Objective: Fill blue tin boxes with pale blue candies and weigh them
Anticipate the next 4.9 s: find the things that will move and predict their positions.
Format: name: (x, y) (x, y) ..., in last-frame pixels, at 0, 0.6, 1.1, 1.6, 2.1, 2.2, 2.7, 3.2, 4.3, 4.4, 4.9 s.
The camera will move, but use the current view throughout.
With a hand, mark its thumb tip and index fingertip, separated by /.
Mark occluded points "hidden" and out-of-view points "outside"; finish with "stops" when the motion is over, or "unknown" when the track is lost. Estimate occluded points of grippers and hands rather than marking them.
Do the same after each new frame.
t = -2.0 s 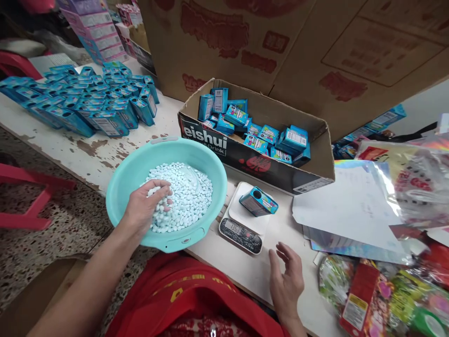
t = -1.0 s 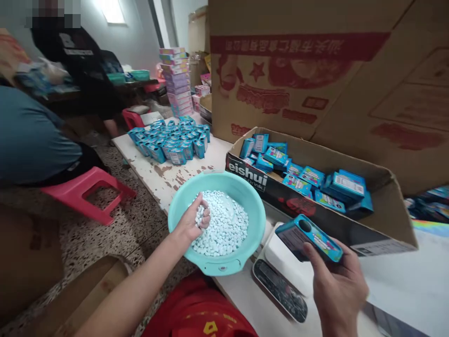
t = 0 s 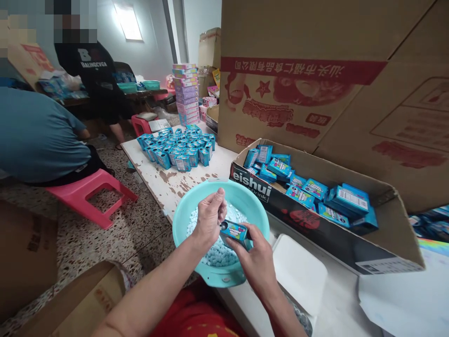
blue candy tin: (235, 233) (307, 262) (308, 269) stops
blue candy tin: (349, 201) (349, 201) (357, 196) (347, 201) outside (433, 229) (262, 243) (225, 229) (225, 232) (229, 229) (236, 225)
handful of pale blue candies: hidden hidden hidden (220, 244) (212, 222) (211, 217) (207, 219) (202, 205) (220, 219) (219, 219) hidden
left hand: (224, 189)/(222, 205) (219, 247)/(216, 226) (223, 257)/(227, 247) (218, 247)/(226, 243) unknown
right hand: (231, 236)/(235, 226) (306, 264)/(315, 260) (353, 201)/(361, 193) (339, 203)/(345, 190) outside unknown

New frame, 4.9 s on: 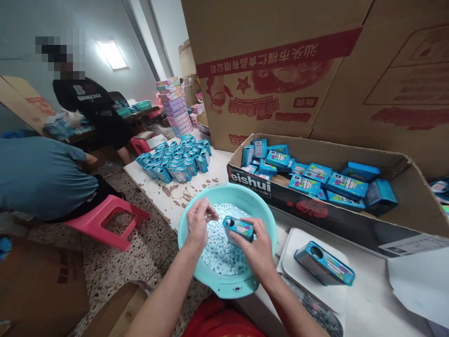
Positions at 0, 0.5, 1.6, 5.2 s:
blue candy tin: (239, 229) (250, 227) (231, 234) hidden
left hand: (212, 200)/(214, 210) (243, 273)/(242, 269) (216, 200)/(215, 208) (335, 232)/(332, 229)
right hand: (233, 231)/(240, 221) (245, 226)/(253, 219) (227, 239)/(230, 228) (235, 227)/(233, 220)

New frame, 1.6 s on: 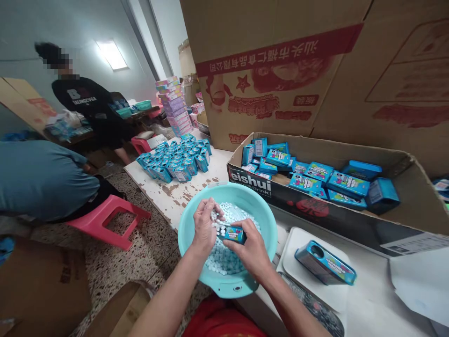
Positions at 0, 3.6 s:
left hand: (215, 199)/(215, 208) (336, 232)/(334, 228)
right hand: (227, 239)/(230, 227) (235, 227)/(233, 219)

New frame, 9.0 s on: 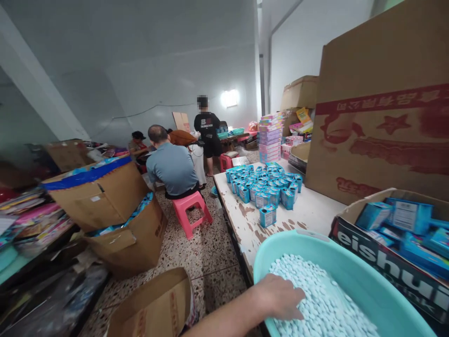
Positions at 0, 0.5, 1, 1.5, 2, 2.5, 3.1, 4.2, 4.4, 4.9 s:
blue candy tin: hidden hidden outside outside outside outside (366, 334) hidden hidden hidden
handful of pale blue candies: hidden hidden hidden hidden hidden (293, 263) (351, 299) hidden hidden hidden
left hand: (307, 321)/(298, 301) (306, 323)/(299, 303) (303, 309)/(306, 300) outside (324, 308)/(314, 304) (297, 248)/(300, 255) (365, 260)/(353, 277) (317, 320)/(321, 308) (313, 317)/(316, 306) (310, 315)/(312, 303)

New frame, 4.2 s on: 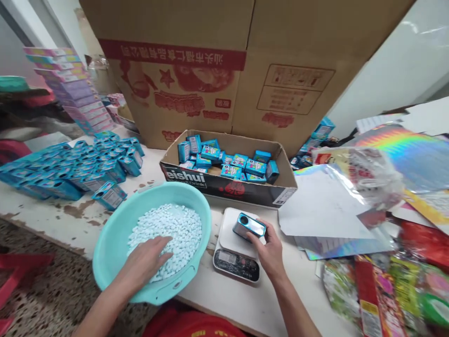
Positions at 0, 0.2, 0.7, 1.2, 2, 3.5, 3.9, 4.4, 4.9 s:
blue candy tin: (249, 227) (249, 227) (249, 227) (249, 227) (249, 227) (222, 230) (175, 239) (173, 242) (239, 228)
handful of pale blue candies: hidden hidden hidden hidden hidden (142, 252) (138, 229) (139, 236) hidden
left hand: (167, 251)/(171, 239) (166, 251)/(170, 240) (166, 251)/(168, 240) (168, 252)/(170, 241) (168, 253)/(171, 242) (157, 229)/(154, 241) (137, 203)/(142, 216) (138, 204)/(143, 217) (160, 250)/(163, 241)
right hand: (249, 231)/(256, 221) (267, 236)/(271, 225) (271, 240)/(272, 236) (270, 244)/(273, 240) (276, 241)/(273, 237) (219, 238)/(225, 226) (176, 248)/(179, 236) (171, 250)/(173, 238) (236, 236)/(242, 226)

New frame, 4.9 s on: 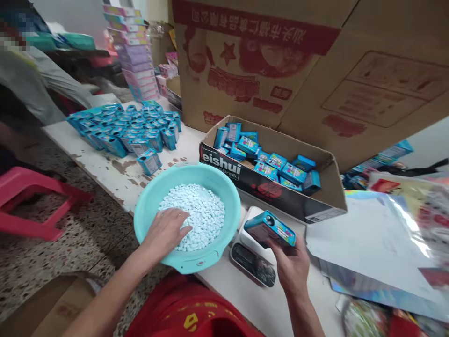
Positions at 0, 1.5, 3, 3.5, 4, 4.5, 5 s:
blue candy tin: (270, 230) (278, 234) (215, 210) (108, 153) (134, 163) (138, 161) (138, 161)
left hand: (188, 223)/(190, 216) (190, 234)/(192, 227) (203, 214)/(219, 199) (112, 160)/(99, 154) (131, 164)/(122, 152) (168, 221)/(170, 214) (180, 212)/(181, 215)
right hand: (268, 237)/(275, 229) (286, 279)/(300, 269) (209, 215)/(215, 204) (202, 224)/(207, 211) (202, 223)/(204, 215) stops

